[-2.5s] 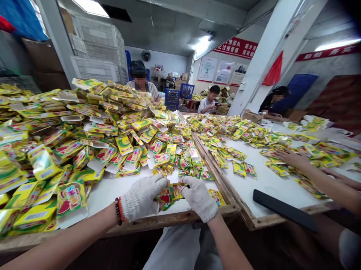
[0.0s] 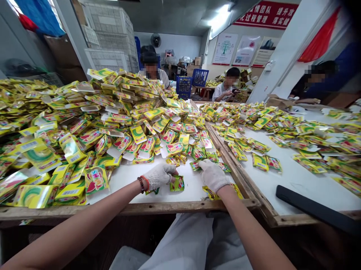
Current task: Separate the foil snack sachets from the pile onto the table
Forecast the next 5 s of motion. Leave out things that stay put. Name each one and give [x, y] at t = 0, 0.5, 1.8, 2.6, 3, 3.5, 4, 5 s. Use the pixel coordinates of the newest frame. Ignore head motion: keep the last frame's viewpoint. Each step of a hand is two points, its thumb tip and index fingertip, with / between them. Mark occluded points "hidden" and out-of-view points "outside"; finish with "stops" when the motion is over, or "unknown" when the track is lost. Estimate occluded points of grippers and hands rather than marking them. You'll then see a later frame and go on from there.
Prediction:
green foil sachet: [177, 183] [182, 177] [202, 173] [196, 176] hidden hidden hidden hidden
yellow foil sachet: [209, 193] [205, 186] [203, 176] hidden hidden hidden hidden hidden
left hand: [175, 180]/[178, 176] [181, 175]/[180, 172] [174, 163]/[184, 161] [185, 188]/[184, 176] [182, 191]/[187, 177] [183, 188]/[185, 173] [183, 190]/[189, 174] [169, 159]/[170, 160]
right hand: [205, 170]/[199, 166] [205, 185]/[206, 184] [203, 170]/[201, 173] [199, 176]/[198, 173] [199, 176]/[199, 176] [196, 178]/[197, 185] [196, 183]/[191, 184] [233, 158]/[231, 156]

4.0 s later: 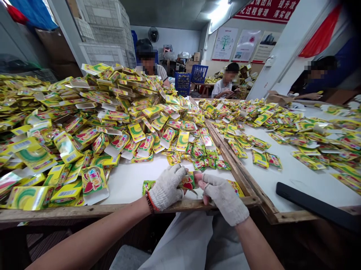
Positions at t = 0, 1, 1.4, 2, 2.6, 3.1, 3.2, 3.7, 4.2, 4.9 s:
yellow foil sachet: hidden [212, 189] [210, 188] [205, 180] [203, 176] [203, 173] [204, 172] [211, 171] [205, 180] [204, 174]
yellow watermelon-print carton: [183, 140] [183, 140] [183, 140] [183, 140] [183, 140] [185, 155] [185, 158] [188, 176] [189, 181] [192, 175]
left hand: [183, 189]/[189, 173] [168, 158]/[170, 159] [174, 170]/[176, 169] [200, 168]/[199, 163] [201, 179]/[202, 176] [187, 142]/[192, 142] [187, 139]/[191, 139] [187, 181]/[183, 170] [189, 187]/[189, 175] [189, 185]/[190, 169]
right hand: [197, 182]/[191, 183] [233, 156]/[231, 154] [213, 190]/[211, 182] [210, 179]/[208, 178] [202, 176]/[203, 169] [204, 173]/[203, 175] [205, 172]/[203, 174] [211, 169]/[207, 171] [204, 178]/[201, 175] [206, 174]/[204, 169]

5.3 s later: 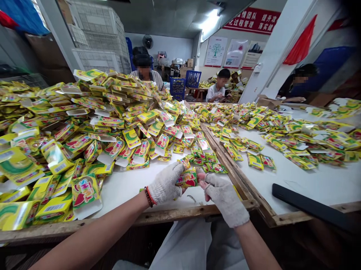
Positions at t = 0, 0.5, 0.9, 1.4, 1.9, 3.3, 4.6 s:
yellow watermelon-print carton: [188, 178] [186, 174] [192, 173] [231, 131] hidden hidden hidden
yellow foil sachet bunch: hidden hidden hidden hidden [193, 175] [176, 154] [195, 140]
left hand: [184, 187]/[185, 174] [187, 185]/[185, 171] [190, 181]/[196, 168] [180, 163]/[178, 158] [189, 165]/[187, 168] [177, 152]/[173, 155] [185, 160]/[183, 158]
right hand: [198, 180]/[194, 176] [189, 175]/[194, 184] [197, 173]/[201, 181] [229, 141]/[223, 143] [194, 178]/[194, 173] [172, 155]/[174, 156] [195, 137]/[191, 138]

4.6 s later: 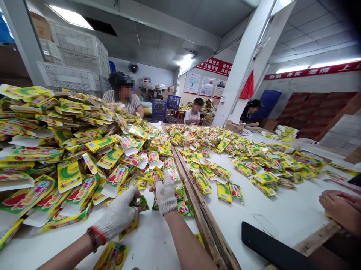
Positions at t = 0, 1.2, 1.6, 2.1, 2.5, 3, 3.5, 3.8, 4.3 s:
yellow foil sachet bunch: [155, 177] [130, 200] [129, 202] [137, 191] [150, 181] [141, 193] [136, 203] [139, 194] [141, 196]
yellow watermelon-print carton: hidden [118, 177] [118, 177] [118, 177] [120, 189] [123, 207] [120, 216] [119, 211] [125, 208]
left hand: [140, 206]/[139, 201] [124, 199]/[123, 197] [125, 200]/[122, 200] [118, 191]/[122, 183] [118, 183]/[129, 184] [110, 215]/[124, 192] [104, 223]/[123, 198] [103, 222]/[119, 196] [121, 218]/[123, 199]
right hand: [154, 174]/[151, 175] [131, 199]/[126, 194] [131, 201]/[130, 195] [131, 193]/[133, 192] [148, 177]/[149, 178] [140, 192]/[138, 190] [133, 199]/[135, 197] [135, 193]/[137, 191] [137, 191]/[138, 187]

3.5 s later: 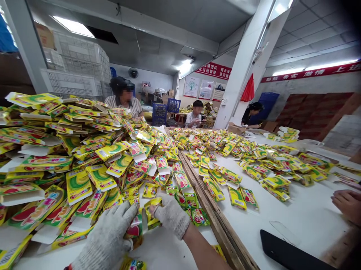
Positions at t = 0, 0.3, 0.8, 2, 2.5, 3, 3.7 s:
yellow foil sachet bunch: [152, 212] [156, 203] [156, 204] [148, 218] hidden hidden hidden
yellow watermelon-print carton: [134, 227] [132, 221] [139, 218] [137, 224] [138, 223] [138, 220] [133, 208]
left hand: [119, 235]/[136, 207] [117, 234]/[131, 205] [136, 230]/[137, 208] [124, 235]/[138, 209] [129, 232]/[139, 207] [123, 233]/[137, 206] [137, 213]/[131, 197]
right hand: [149, 209]/[150, 206] [152, 202]/[152, 200] [152, 200]/[152, 195] [148, 212]/[141, 213] [146, 211]/[144, 206] [144, 217]/[144, 210] [142, 210]/[146, 215]

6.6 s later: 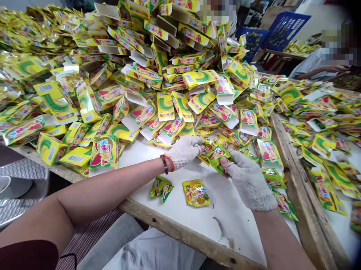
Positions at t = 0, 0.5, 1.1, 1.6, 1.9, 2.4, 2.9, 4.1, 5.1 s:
green and yellow sachet bunch: [219, 157] [214, 158] [226, 152] [242, 147] [260, 147] [227, 149] [218, 166] hidden hidden
yellow watermelon-print carton: hidden hidden hidden hidden [202, 164] [189, 157] [204, 166] [256, 151] hidden
left hand: [206, 149]/[207, 151] [214, 158]/[217, 152] [182, 132]/[187, 135] [185, 121]/[186, 127] [207, 160]/[207, 153] [191, 166]/[192, 150] [195, 170]/[204, 160] [237, 144]/[225, 146] [236, 154]/[232, 149]
right hand: [218, 158]/[215, 152] [212, 159]/[211, 150] [228, 150]/[223, 151] [247, 145]/[242, 146] [270, 144]/[262, 144] [235, 151]/[230, 147] [217, 162]/[215, 161] [277, 157]/[271, 162] [233, 155]/[242, 163]

